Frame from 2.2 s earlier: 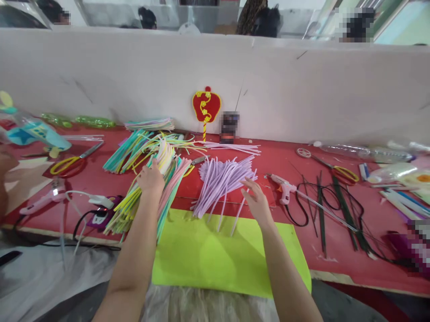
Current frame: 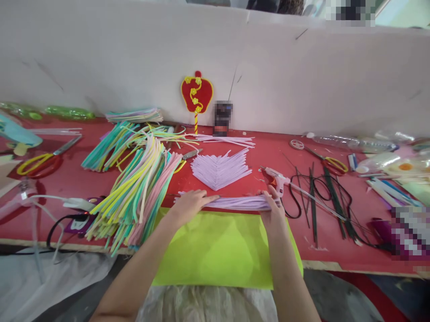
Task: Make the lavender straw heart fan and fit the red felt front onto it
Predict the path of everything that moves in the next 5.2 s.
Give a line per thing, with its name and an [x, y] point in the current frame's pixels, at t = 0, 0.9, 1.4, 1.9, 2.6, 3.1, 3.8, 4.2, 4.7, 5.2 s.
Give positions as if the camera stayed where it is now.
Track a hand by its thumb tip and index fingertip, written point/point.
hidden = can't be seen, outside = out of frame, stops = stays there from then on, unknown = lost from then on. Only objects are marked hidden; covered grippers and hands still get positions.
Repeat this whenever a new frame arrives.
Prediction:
bundle of lavender pipe cleaners: [232, 203] [220, 207] [218, 206] [219, 203] stops
lavender pipe cleaner heart: [218, 170] [218, 170] [218, 170] [218, 170] [218, 170] [218, 170] [218, 170] [218, 170] [219, 168] [228, 163]
left hand: [201, 202]/[218, 195] [201, 211]/[209, 199] [209, 205]/[212, 201] [203, 195]/[208, 192] [212, 186]/[213, 173] [214, 186]/[213, 175] [211, 172]/[215, 168] [208, 180]/[213, 173] [210, 180]/[216, 171] [202, 170]/[195, 157]
right hand: [265, 193]/[269, 187] [239, 212]/[231, 203] [225, 203]/[220, 200] [233, 195]/[231, 193] [256, 176]/[257, 172] [246, 177]/[246, 174] [243, 176]/[244, 174] [238, 174]/[238, 174] [228, 174]/[231, 172] [238, 171]/[241, 168]

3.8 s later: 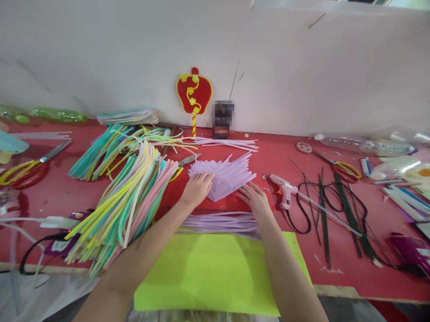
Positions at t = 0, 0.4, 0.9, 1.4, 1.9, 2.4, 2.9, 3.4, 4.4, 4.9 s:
lavender pipe cleaner heart: [220, 176] [220, 176] [219, 175] [228, 170] [231, 167] [220, 173] stops
left hand: [210, 182]/[214, 176] [207, 190]/[213, 182] [209, 191]/[215, 180] [200, 179]/[192, 164] [200, 177]/[191, 161] [204, 183]/[207, 177] [202, 183]/[205, 175] [201, 184]/[205, 175] [214, 216]/[215, 217] [205, 212]/[208, 213]
right hand: [245, 186]/[247, 182] [240, 184]/[240, 183] [229, 184]/[232, 181] [240, 182]/[244, 177] [246, 181]/[250, 177] [236, 181]/[239, 176] [232, 183]/[241, 177] [230, 186]/[238, 185] [227, 215]/[225, 218] [237, 207]/[237, 210]

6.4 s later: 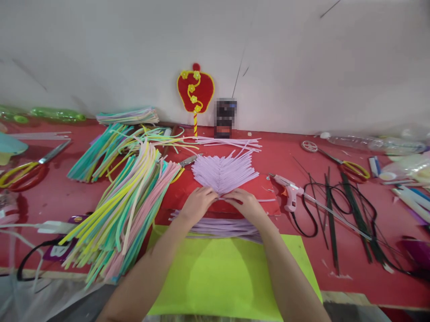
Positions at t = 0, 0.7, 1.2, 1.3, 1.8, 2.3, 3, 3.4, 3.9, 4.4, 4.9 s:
left hand: [216, 200]/[217, 199] [214, 198]/[216, 198] [212, 197]/[215, 196] [212, 197]/[215, 197] [211, 196]/[215, 194] [212, 195]/[215, 190] [211, 193]/[218, 186] stops
right hand: [227, 199]/[222, 199] [226, 198]/[223, 199] [226, 197]/[221, 198] [227, 197]/[222, 198] [233, 194]/[228, 196] [234, 193]/[229, 194] [234, 185]/[229, 183] [231, 166]/[224, 160] [229, 163]/[222, 158] [233, 162]/[226, 157] [238, 166]/[231, 161]

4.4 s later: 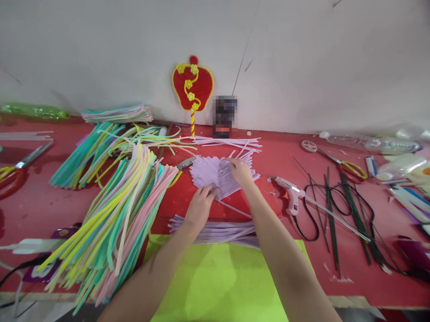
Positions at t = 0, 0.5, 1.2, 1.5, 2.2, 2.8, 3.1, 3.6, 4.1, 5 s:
right hand: [233, 164]/[226, 159] [238, 168]/[231, 163] [243, 174]/[235, 168] [233, 163]/[224, 159] [234, 162]/[223, 159] [238, 165]/[228, 160] [239, 166]/[230, 161] [233, 161]/[231, 163] [231, 155]/[223, 160] unknown

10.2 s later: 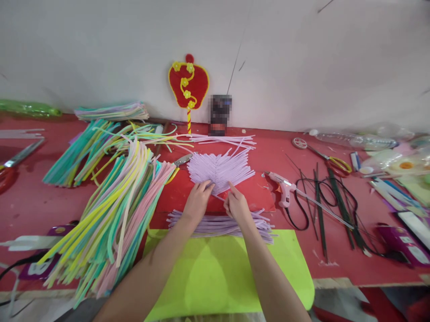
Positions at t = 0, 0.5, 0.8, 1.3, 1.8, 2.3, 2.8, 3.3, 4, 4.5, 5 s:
single lavender pipe cleaner: [222, 199] [222, 199] [222, 199] [222, 199] [222, 199] [227, 199] [228, 195] [228, 193] [229, 203] stops
red fan with yellow trim and flowers: [189, 85] [189, 85] [189, 85] [189, 85] [189, 85] [189, 85] [189, 85] [189, 85] [187, 84] [204, 43] [220, 156]
left hand: [208, 192]/[216, 185] [208, 192]/[215, 185] [208, 192]/[215, 185] [208, 192]/[215, 185] [208, 192]/[214, 185] [208, 192]/[215, 185] [209, 191]/[213, 186] [209, 193]/[213, 192] [208, 192]/[212, 192] [208, 194]/[213, 189] [197, 184]/[200, 179]
right hand: [229, 193]/[230, 184] [227, 197]/[229, 187] [225, 200]/[229, 188] [226, 203]/[228, 191] [223, 206]/[225, 194] [223, 202]/[225, 194] [226, 195]/[224, 196] [227, 193]/[224, 195] [198, 104]/[205, 100] [214, 79]/[216, 83] [233, 167]/[236, 173]

